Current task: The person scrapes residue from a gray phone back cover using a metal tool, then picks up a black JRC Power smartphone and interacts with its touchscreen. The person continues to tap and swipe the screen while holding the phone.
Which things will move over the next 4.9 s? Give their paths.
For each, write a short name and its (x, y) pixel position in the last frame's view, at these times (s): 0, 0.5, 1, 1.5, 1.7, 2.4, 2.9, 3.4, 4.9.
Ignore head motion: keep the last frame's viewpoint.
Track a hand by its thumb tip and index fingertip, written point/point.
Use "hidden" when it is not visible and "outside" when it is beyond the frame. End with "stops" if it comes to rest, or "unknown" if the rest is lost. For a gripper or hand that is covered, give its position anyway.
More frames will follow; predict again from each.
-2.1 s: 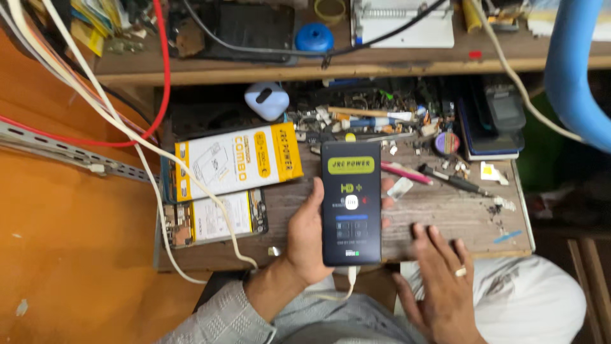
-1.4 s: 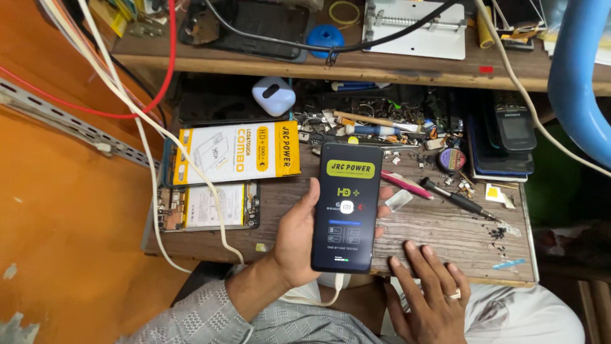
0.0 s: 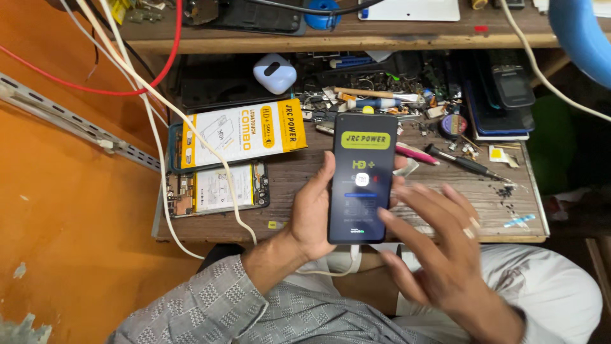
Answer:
right hand: (386, 246)/(390, 212) (359, 250)/(362, 212) (345, 240)/(350, 194) (352, 229)/(352, 196) (367, 212)/(366, 187) (362, 230)/(357, 201) (369, 220)/(365, 197) (371, 229)/(362, 216) (380, 215)/(358, 199)

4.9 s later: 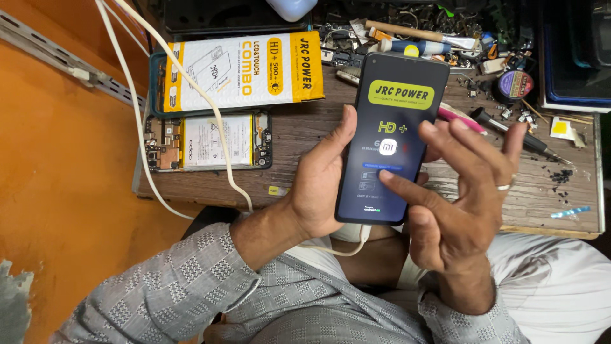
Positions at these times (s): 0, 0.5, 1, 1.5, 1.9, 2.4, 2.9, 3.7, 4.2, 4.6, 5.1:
black JRC Power smartphone: (390, 140) (390, 140) (388, 142) (391, 139) (389, 140) (390, 139) (391, 140) (389, 141) (390, 140) (376, 184) (353, 184)
white charging cable: (356, 251) (356, 251) (355, 253) (356, 251) (355, 252) (355, 252) (357, 252) (355, 252) (354, 252) (359, 269) (365, 221)
left hand: (342, 106)/(413, 120) (340, 105)/(419, 117) (341, 104)/(419, 109) (344, 103)/(416, 116) (341, 105)/(411, 119) (342, 105)/(413, 115) (342, 105)/(414, 117) (340, 103)/(416, 118) (343, 103)/(423, 112) (337, 148)/(397, 166) (326, 162)/(374, 159)
right hand: (417, 206)/(385, 176) (419, 206)/(390, 174) (438, 188)/(404, 161) (408, 212)/(382, 180) (422, 203)/(393, 177) (394, 225)/(371, 195) (409, 214)/(382, 183) (425, 197)/(395, 171) (434, 193)/(403, 167) (434, 223)/(409, 198) (385, 194)/(389, 191)

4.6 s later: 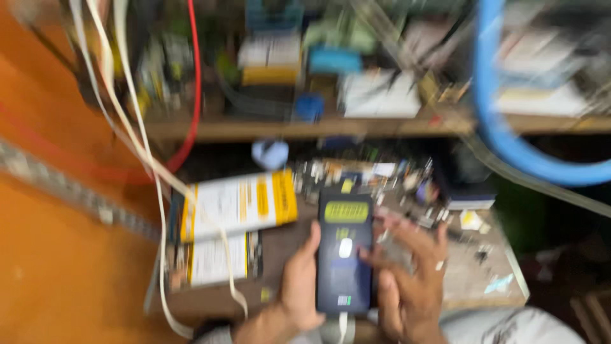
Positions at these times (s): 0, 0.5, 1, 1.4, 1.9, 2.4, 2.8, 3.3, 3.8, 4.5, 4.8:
black JRC Power smartphone: (346, 251) (331, 256) (345, 201) (358, 207) (361, 231) (354, 223) (353, 222) (357, 223) (356, 225) stops
white charging cable: (343, 331) (342, 286) (342, 251) (342, 277) (342, 322) (332, 316) (332, 316) (334, 318) (334, 320) (332, 321) (332, 325)
left hand: (311, 226)/(359, 235) (305, 239)/(345, 232) (320, 174)/(360, 172) (332, 174)/(383, 175) (333, 197)/(391, 200) (322, 194)/(378, 193) (323, 194)/(378, 193) (324, 196)/(380, 195) stops
right hand: (389, 275)/(369, 257) (360, 263)/(364, 260) (378, 225)/(385, 235) (394, 228)/(401, 237) (492, 210)/(458, 227) (449, 223)/(436, 227) (408, 212)/(409, 214) (404, 218)/(400, 218) (406, 217)/(403, 218) (411, 226)/(407, 224) (363, 290)/(357, 269)

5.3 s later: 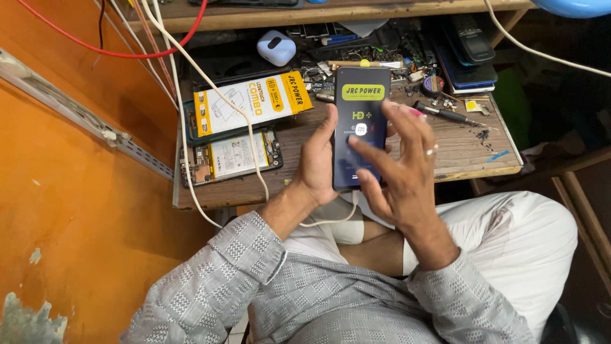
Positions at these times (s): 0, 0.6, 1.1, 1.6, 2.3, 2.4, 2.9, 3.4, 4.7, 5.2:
black JRC Power smartphone: (361, 129) (366, 133) (364, 131) (363, 132) (356, 133) (358, 133) (353, 136) (353, 140) (360, 145) (364, 146)
white charging cable: (348, 218) (345, 219) (347, 218) (344, 219) (354, 239) (359, 245) (357, 246) (361, 248) (368, 258) (371, 259)
left hand: (327, 102)/(377, 109) (335, 112)/(377, 115) (332, 108)/(379, 111) (332, 107)/(384, 109) (319, 103)/(376, 103) (316, 104)/(374, 105) (307, 105)/(361, 111) (311, 111)/(354, 118) (315, 115)/(369, 120) (320, 116)/(369, 120)
right hand: (357, 170)/(354, 141) (378, 112)/(384, 75) (388, 130)/(388, 101) (384, 148)/(388, 136) (375, 196)/(383, 175) (374, 186)/(388, 172) (355, 172)/(370, 161) (352, 177)/(368, 159) (342, 191)/(355, 171) (344, 196)/(359, 177)

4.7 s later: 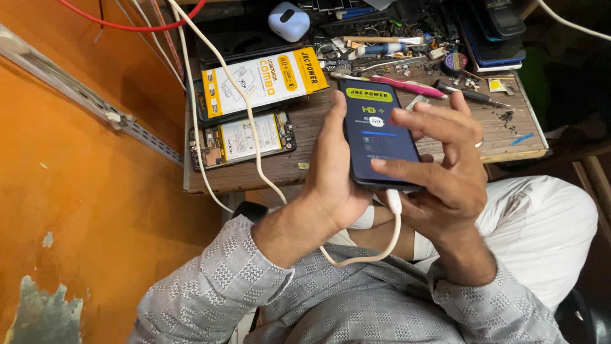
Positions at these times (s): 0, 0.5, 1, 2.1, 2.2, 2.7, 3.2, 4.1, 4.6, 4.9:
black JRC Power smartphone: (379, 131) (383, 132) (379, 130) (380, 130) (381, 129) (380, 127) (385, 123) (387, 121) (425, 153) (466, 172)
left hand: (331, 95)/(391, 102) (335, 97)/(391, 102) (331, 94)/(390, 105) (334, 93)/(400, 105) (334, 93)/(398, 104) (331, 90)/(397, 95) (331, 86)/(406, 92) (337, 80)/(420, 88) (422, 176)/(453, 126) (436, 210)/(465, 177)
right hand: (360, 184)/(377, 163) (362, 189)/(380, 169) (372, 187)/(396, 170) (375, 184)/(403, 169) (376, 186)/(401, 172) (376, 187)/(402, 175) (379, 193)/(399, 181) (380, 199)/(396, 182) (496, 141)/(493, 72) (519, 161)/(495, 121)

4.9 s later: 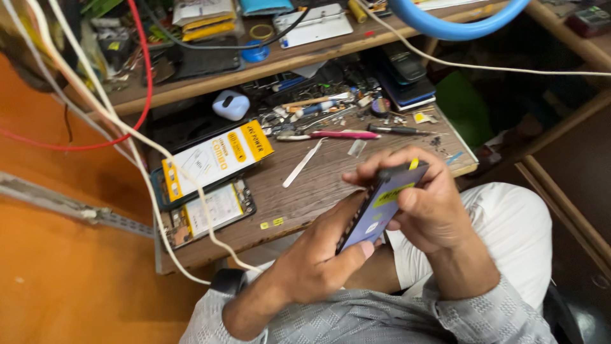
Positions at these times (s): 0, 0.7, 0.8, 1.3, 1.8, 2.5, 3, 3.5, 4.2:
black JRC Power smartphone: (380, 208) (391, 226) (392, 226) (393, 229) (375, 236) (376, 243) (357, 223) (358, 217) (340, 203)
white charging cable: hidden hidden hidden hidden hidden hidden (342, 296) (328, 305) (328, 307)
left hand: (369, 245)/(386, 210) (372, 256)/(391, 207) (372, 257)/(392, 206) (376, 261)/(391, 206) (369, 261)/(388, 218) (368, 271)/(391, 228) (353, 249)/(377, 204) (350, 247)/(375, 197) (334, 226)/(357, 176)
right hand: (407, 194)/(387, 164) (430, 206)/(413, 188) (435, 204)/(415, 188) (429, 205)/(416, 193) (426, 208)/(392, 166) (431, 204)/(399, 169) (398, 194)/(390, 148) (402, 188)/(388, 154) (372, 199)/(368, 148)

